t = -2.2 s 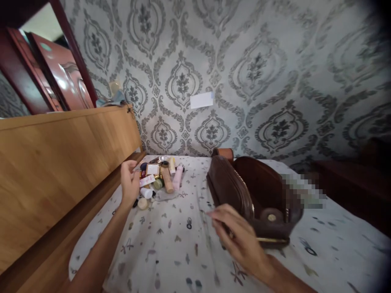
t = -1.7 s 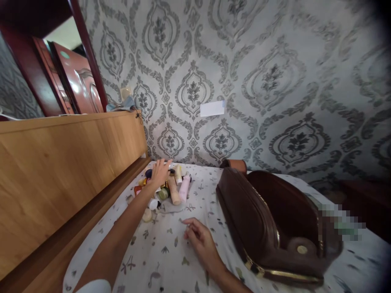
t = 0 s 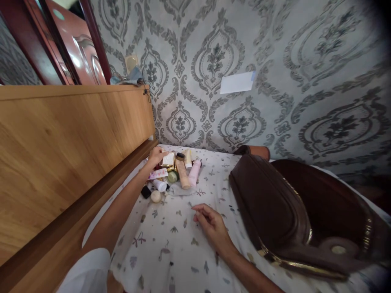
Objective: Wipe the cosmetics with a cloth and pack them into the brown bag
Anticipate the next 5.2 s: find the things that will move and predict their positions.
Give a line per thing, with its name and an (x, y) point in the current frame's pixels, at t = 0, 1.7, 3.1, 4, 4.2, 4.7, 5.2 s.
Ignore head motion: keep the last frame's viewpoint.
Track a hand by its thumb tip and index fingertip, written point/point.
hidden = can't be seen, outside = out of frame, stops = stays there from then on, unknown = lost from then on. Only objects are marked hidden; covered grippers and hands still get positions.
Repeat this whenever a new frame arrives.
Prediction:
square gold compact with white lid: (169, 160) (231, 238) (222, 225) (212, 219) (211, 219) (204, 221) (226, 211)
white wiping cloth: (181, 191) (226, 215) (204, 217) (194, 204) (194, 204) (188, 204) (210, 209)
left hand: (167, 152)/(164, 153) (228, 224)/(228, 226) (206, 204)/(207, 206) (197, 196)/(197, 197) (191, 192)/(191, 192) (194, 195)/(195, 197) (211, 211)/(208, 210)

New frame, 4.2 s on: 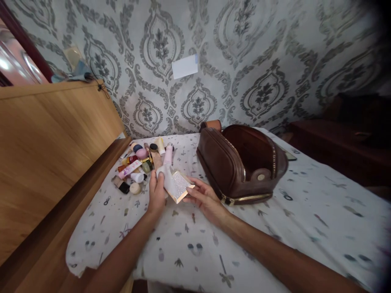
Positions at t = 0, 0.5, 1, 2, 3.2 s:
square gold compact with white lid: (180, 186) (176, 190) (190, 176) (191, 176) (185, 176)
white wiping cloth: (169, 181) (165, 183) (181, 181) (180, 182) (172, 186)
left hand: (162, 171)/(163, 172) (166, 173)/(169, 175) (179, 180)/(178, 181) (182, 183)/(180, 180) (175, 175)/(173, 169)
right hand: (187, 188)/(184, 178) (182, 194)/(180, 185) (191, 180)/(191, 176) (195, 177)/(193, 174) (186, 190)/(197, 166)

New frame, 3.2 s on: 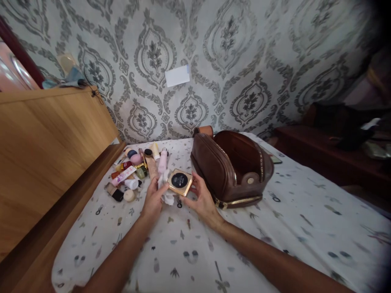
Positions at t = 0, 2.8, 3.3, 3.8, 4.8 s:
square gold compact with white lid: (180, 181) hidden hidden (231, 149) hidden
white wiping cloth: (166, 192) hidden hidden (176, 204) (169, 195)

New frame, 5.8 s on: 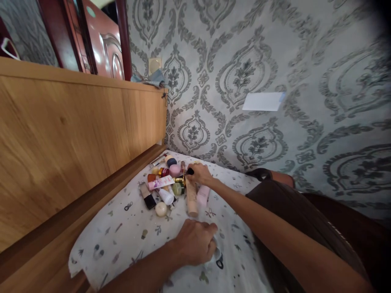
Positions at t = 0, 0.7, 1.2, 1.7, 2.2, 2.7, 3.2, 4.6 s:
white wiping cloth: (216, 251) (216, 253) (215, 250) (213, 246) (212, 242) (202, 209) (202, 230) hidden
round black jar: (191, 171) (186, 188) (181, 205) stops
round pink jar with rose-gold band: (183, 166) (183, 166) (183, 166) (181, 163) (188, 152) (210, 214) (215, 235) (231, 243)
left hand: (211, 241)/(212, 238) (212, 244)/(214, 239) (212, 244)/(214, 239) (216, 247)/(214, 238) (208, 233)/(212, 233) (202, 205)/(208, 199) (210, 209)/(217, 212) unknown
right hand: (187, 174)/(189, 170) (184, 196)/(183, 187) (181, 197)/(183, 192) (180, 166)/(181, 163) (184, 158)/(190, 147) (197, 217)/(205, 197) (230, 248)/(217, 230) (242, 255)/(216, 228)

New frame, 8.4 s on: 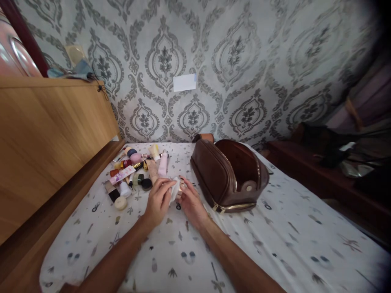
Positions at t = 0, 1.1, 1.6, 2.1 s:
white wiping cloth: (174, 190) (171, 217) (190, 214) (210, 206)
round pink jar with rose-gold band: (180, 190) (180, 184) (207, 186) (267, 153)
left hand: (169, 189)/(177, 183) (181, 193)/(183, 184) (203, 197)/(190, 173) (220, 194)/(210, 176)
right hand: (181, 185)/(181, 178) (180, 191)/(183, 175) (216, 200)/(211, 171) (268, 162)/(258, 136)

